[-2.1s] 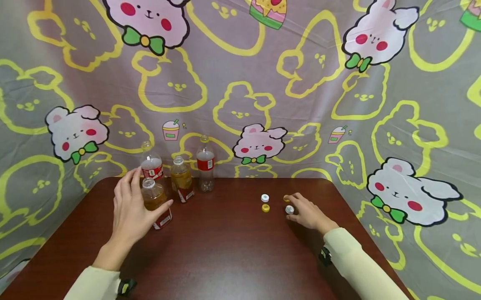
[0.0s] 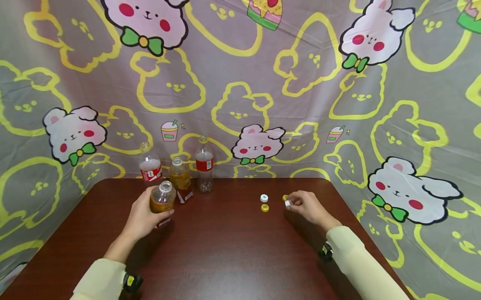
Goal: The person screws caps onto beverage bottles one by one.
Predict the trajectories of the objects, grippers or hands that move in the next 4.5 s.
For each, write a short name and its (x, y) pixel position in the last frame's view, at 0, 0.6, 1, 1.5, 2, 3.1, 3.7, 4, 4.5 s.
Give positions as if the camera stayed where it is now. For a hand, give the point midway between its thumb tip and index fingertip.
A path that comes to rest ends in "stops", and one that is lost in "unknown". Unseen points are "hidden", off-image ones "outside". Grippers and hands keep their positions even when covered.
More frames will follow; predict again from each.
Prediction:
amber-labeled tea bottle: (162, 203) (173, 200) (185, 200) (199, 206) (208, 210) (215, 216) stops
white bottle cap: (288, 203) (284, 198) (278, 198) (270, 200) (258, 204) (241, 211) stops
left hand: (166, 200) (175, 199) (186, 200) (200, 206) (211, 211) (220, 216) stops
right hand: (287, 205) (282, 200) (276, 200) (268, 203) (256, 206) (240, 213) (241, 216) (246, 216) (242, 214)

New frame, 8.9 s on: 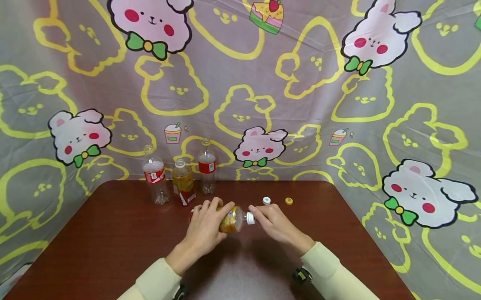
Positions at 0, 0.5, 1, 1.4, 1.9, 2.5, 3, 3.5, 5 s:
amber-labeled tea bottle: (222, 218) (220, 221) (221, 220) (220, 222) (222, 224) (213, 217) (190, 211) (169, 209) (131, 206)
white bottle cap: (250, 218) (247, 221) (248, 219) (247, 222) (249, 223) (234, 210) (201, 197) (168, 190) (123, 184)
left hand: (231, 220) (229, 223) (229, 222) (229, 223) (230, 225) (217, 218) (193, 210) (170, 203) (127, 199)
right hand: (251, 219) (246, 225) (246, 223) (246, 226) (247, 227) (258, 219) (271, 209) (277, 201) (267, 205)

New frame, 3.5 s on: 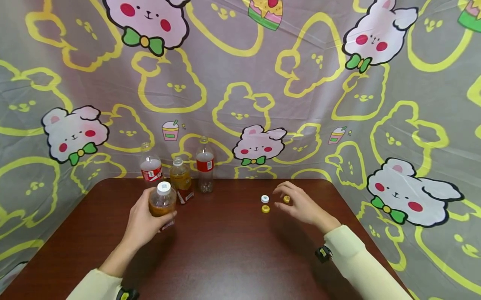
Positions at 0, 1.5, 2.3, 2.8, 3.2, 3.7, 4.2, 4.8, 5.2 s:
amber-labeled tea bottle: (163, 207) (126, 203) stops
amber-labeled tea bottle: (182, 181) (182, 181) (182, 181) (182, 181) (182, 181) (182, 181) (183, 178) (188, 181) (195, 184)
white bottle cap: (164, 187) (119, 181) stops
white bottle cap: (265, 199) hidden (275, 204) (278, 202) (278, 198) (275, 198) (269, 199) (266, 200) (264, 200)
left hand: (166, 201) (124, 196) (113, 184) (153, 185) (175, 184) (181, 175) (180, 176) (186, 180) (194, 184)
right hand: (274, 201) (264, 205) (270, 208) (275, 204) (274, 202) (271, 200) (266, 203) (264, 203) (262, 203)

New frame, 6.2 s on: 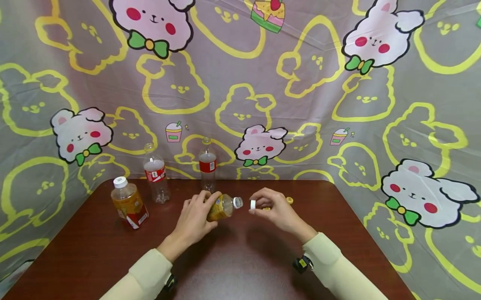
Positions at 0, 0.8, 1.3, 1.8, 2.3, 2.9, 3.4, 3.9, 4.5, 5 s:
white bottle cap: (253, 204) (247, 209) stops
left hand: (219, 208) (224, 214) stops

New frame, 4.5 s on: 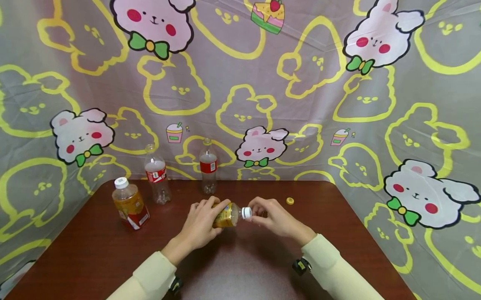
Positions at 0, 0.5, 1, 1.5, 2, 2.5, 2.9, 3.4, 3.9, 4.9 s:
amber-labeled tea bottle: (221, 215) (221, 216) (221, 217) (221, 216) (220, 218) (219, 218) (218, 221) (219, 222) (220, 219) (201, 214)
white bottle cap: (247, 212) (245, 213) (245, 214) (246, 214) (246, 218) (245, 216) (244, 220) (245, 223) (246, 217) (214, 204)
left hand: (227, 216) (226, 217) (226, 217) (226, 217) (227, 220) (226, 220) (225, 222) (226, 223) (226, 220) (202, 214)
right hand: (247, 217) (246, 215) (244, 219) (243, 218) (245, 224) (243, 222) (244, 225) (243, 230) (242, 222) (259, 207)

